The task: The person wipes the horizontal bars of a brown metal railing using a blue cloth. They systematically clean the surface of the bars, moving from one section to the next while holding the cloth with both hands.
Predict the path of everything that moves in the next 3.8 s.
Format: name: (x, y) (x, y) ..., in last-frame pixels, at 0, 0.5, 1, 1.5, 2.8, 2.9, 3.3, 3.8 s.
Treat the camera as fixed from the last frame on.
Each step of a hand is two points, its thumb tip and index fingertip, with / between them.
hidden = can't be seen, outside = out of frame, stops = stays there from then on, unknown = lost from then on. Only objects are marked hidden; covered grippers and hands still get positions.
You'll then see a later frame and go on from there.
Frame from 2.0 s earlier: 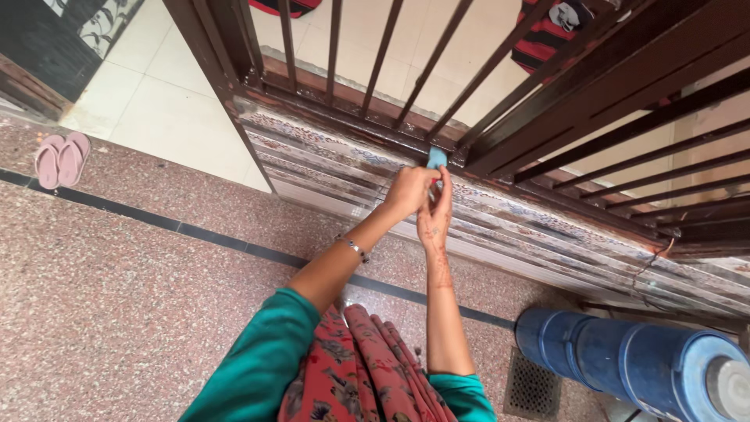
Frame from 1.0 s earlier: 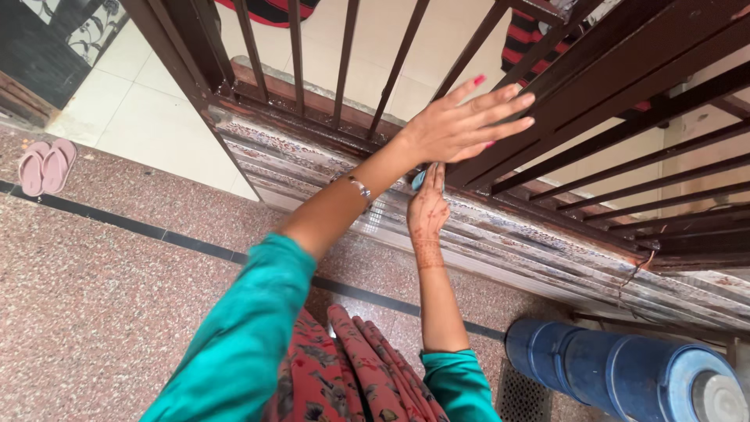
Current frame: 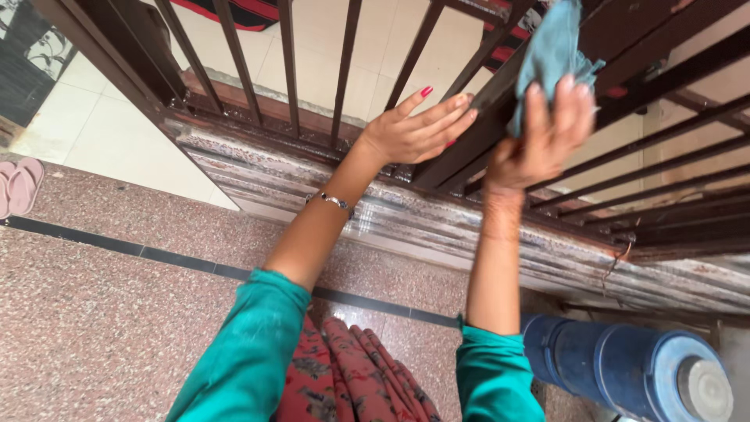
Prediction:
blue cloth: (553, 61) (512, 115) (490, 146) (518, 115) hidden hidden (457, 183) (449, 182)
right hand: (521, 120)/(533, 98) (509, 144)/(506, 123) (476, 157)/(466, 139) (512, 118)/(507, 110) unknown

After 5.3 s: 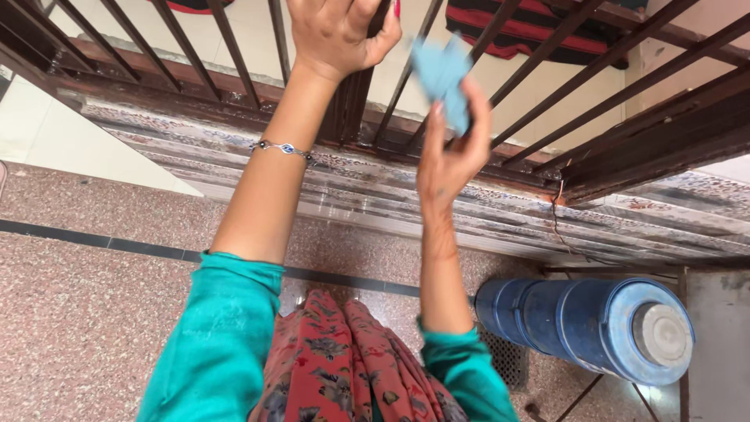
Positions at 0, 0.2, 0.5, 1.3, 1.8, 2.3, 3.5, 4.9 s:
blue cloth: (442, 75) (437, 10) (422, 54) (449, 10) (399, 108) (555, 35) (478, 64) (428, 156)
right hand: (439, 109)/(464, 84) (433, 23)/outside (412, 58)/(417, 46) (435, 4)/outside (393, 112)/(400, 105) (509, 53)/(583, 47) (477, 61)/(490, 55) (412, 166)/(413, 153)

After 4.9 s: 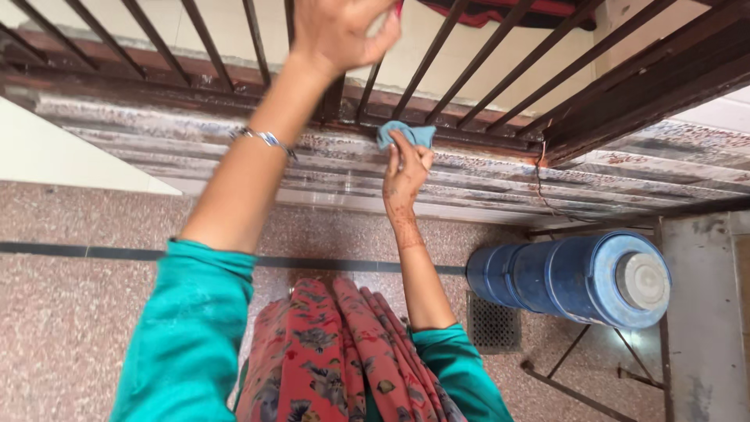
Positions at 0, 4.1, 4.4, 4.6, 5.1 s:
blue cloth: (404, 135) (435, 143) (565, 26) (518, 29) (449, 114)
right hand: (390, 146)/(390, 133) (441, 160)/(449, 138) (567, 54)/(567, 27) (513, 50)/(508, 51) (449, 125)/(447, 125)

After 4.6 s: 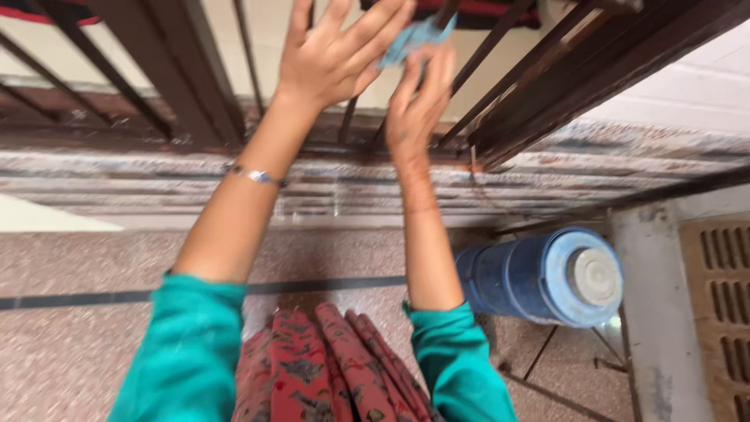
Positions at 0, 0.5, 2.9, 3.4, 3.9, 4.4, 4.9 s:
blue cloth: (416, 40) (378, 128) (418, 141) (403, 136) (399, 134) (507, 110) (417, 117)
left hand: (370, 44)/(396, 15) (368, 51)/(382, 27) unknown
right hand: (414, 61)/(411, 63) (378, 138)/(378, 138) (421, 168)/(419, 137) (405, 163)/(399, 130) (402, 154)/(394, 126) (519, 151)/(527, 83) (410, 133)/(441, 113)

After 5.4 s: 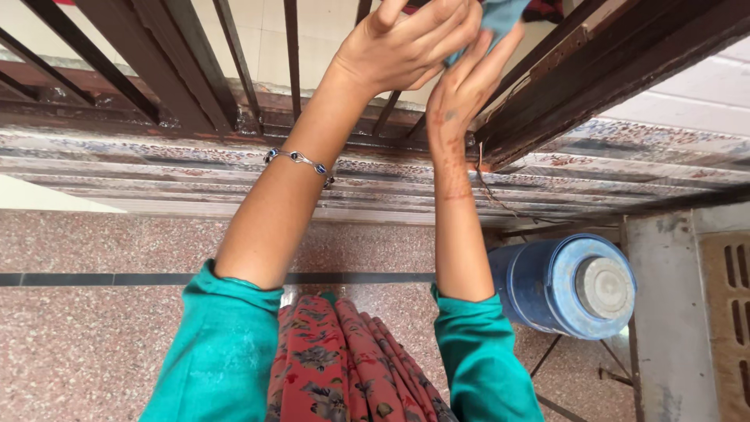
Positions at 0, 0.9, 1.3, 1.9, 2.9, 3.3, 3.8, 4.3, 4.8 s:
blue cloth: (498, 18) (482, 38) (414, 118) (449, 130) (565, 36) (497, 86) (575, 100) (519, 84) (466, 149)
left hand: (434, 28)/(453, 11) (439, 36)/(459, 17) (434, 43)/(458, 18) (433, 40)/(442, 28) (441, 33)/(454, 5) (436, 32)/(445, 15) (454, 43)/(469, 34) (450, 58)/(467, 31) (473, 73)/(512, 56)
right hand: (486, 33)/(507, 11) (496, 33)/(528, 5) (419, 129)/(434, 112) (436, 144)/(434, 119) (546, 58)/(568, 36) (487, 99)/(500, 89) (571, 115)/(589, 114) (516, 96)/(520, 92) (466, 153)/(482, 145)

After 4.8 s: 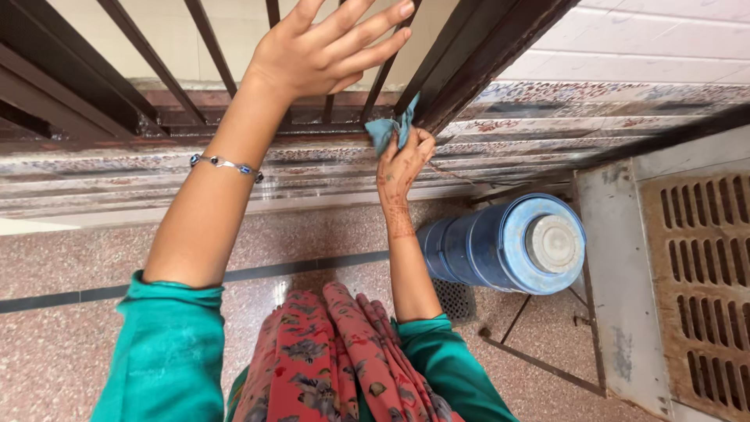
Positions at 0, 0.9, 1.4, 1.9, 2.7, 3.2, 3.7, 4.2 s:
blue cloth: (393, 129) (381, 146) (379, 140) (369, 113) (311, 114) (253, 128) (385, 118) (302, 96)
left hand: (361, 49)/(389, 28) (362, 46)/(397, 31) (341, 41)/(384, 35) (343, 34)/(390, 27) (310, 40)/(332, 8) (294, 28)/(323, 0) (286, 18)/(314, 2) (237, 32)/(247, 11)
right hand: (394, 133)/(407, 123) (388, 155)/(389, 137) (394, 142)/(398, 126) (359, 154)/(361, 123) (296, 154)/(305, 124) (240, 164)/(230, 129) (385, 149)/(389, 125) (287, 138)/(299, 110)

